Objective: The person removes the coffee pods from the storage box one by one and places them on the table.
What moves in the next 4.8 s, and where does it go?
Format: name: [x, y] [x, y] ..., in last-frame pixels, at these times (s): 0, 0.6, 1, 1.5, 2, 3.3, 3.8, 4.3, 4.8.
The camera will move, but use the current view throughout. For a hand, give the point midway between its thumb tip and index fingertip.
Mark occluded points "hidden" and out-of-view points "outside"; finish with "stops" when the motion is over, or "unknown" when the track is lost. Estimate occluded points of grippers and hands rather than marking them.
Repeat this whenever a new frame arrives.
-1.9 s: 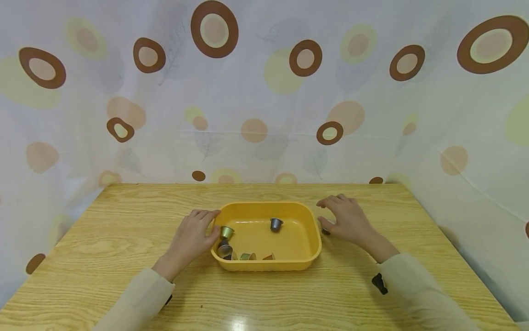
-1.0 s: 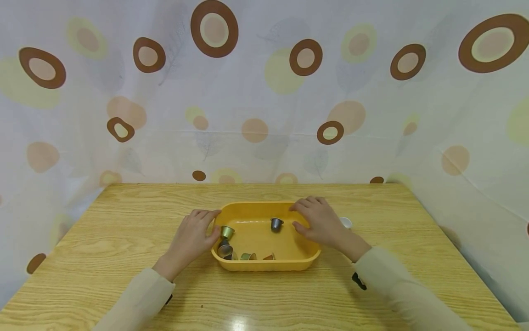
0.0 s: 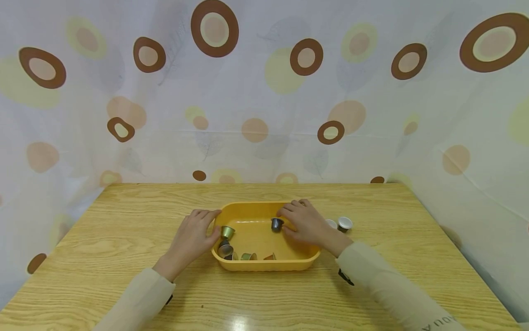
dark gray coffee pod: [277, 224] [277, 225] [277, 225] [277, 226] [278, 226] [277, 227] [281, 222] [290, 220] [298, 214]
right hand: [285, 220] [283, 221] [282, 221] [281, 221] [282, 223] [282, 224] [286, 221] [292, 218] [300, 212]

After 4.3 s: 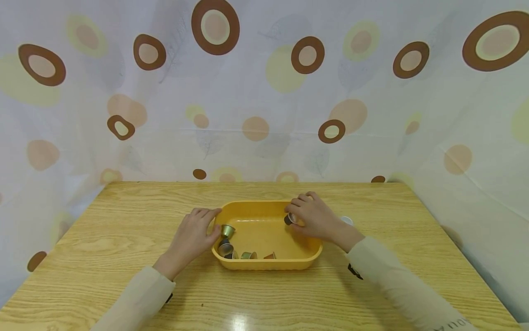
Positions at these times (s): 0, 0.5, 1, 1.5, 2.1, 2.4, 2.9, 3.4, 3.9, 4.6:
dark gray coffee pod: [290, 219] [299, 213] [310, 210] [324, 211] [332, 222] [333, 228] [334, 235] [334, 238] stops
right hand: [293, 217] [300, 211] [310, 207] [322, 209] [330, 219] [332, 226] [333, 233] [333, 235] stops

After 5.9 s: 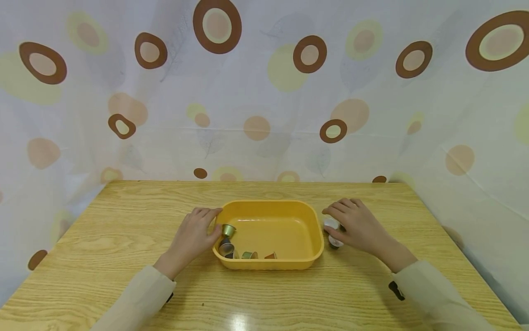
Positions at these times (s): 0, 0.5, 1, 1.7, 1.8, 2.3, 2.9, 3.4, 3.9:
right hand: [328, 219] [315, 219] [300, 226] [288, 237] [286, 239] [280, 243] [277, 246] [275, 248] [273, 251]

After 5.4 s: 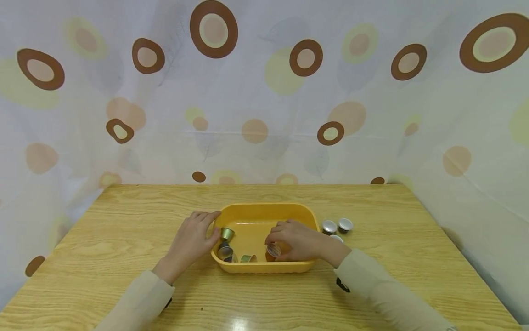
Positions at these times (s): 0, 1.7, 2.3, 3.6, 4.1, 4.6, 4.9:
copper orange coffee pod: [273, 253] [316, 222] [334, 223] [352, 237] stops
right hand: [277, 251] [316, 223] [333, 223] [352, 236] stops

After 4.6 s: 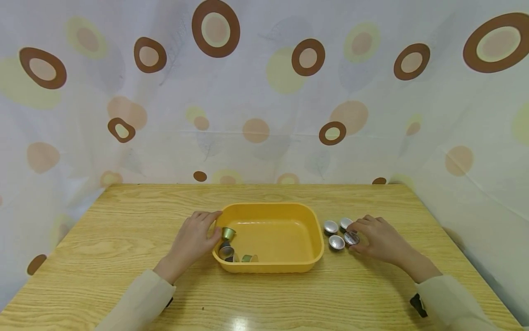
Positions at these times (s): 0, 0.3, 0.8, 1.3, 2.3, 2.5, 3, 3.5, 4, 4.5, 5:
right hand: [352, 238] [351, 238] [348, 230] [335, 223] [300, 231] [295, 233] [281, 240] [269, 244] [260, 247] [256, 248] [255, 251]

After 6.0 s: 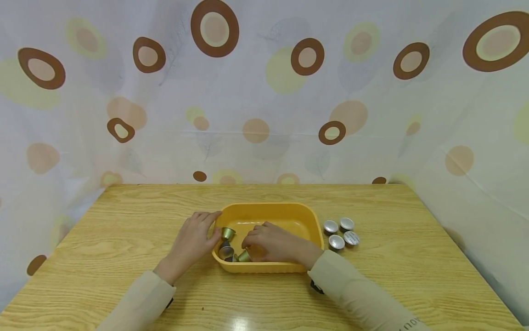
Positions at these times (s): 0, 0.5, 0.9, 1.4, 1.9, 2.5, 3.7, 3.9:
olive green coffee pod: [244, 257] [244, 257] [245, 256] [253, 249] [262, 247] [273, 244] [300, 224] [307, 220]
right hand: [256, 252] [255, 251] [255, 251] [257, 250] [265, 248] [276, 244] [301, 225] [307, 221]

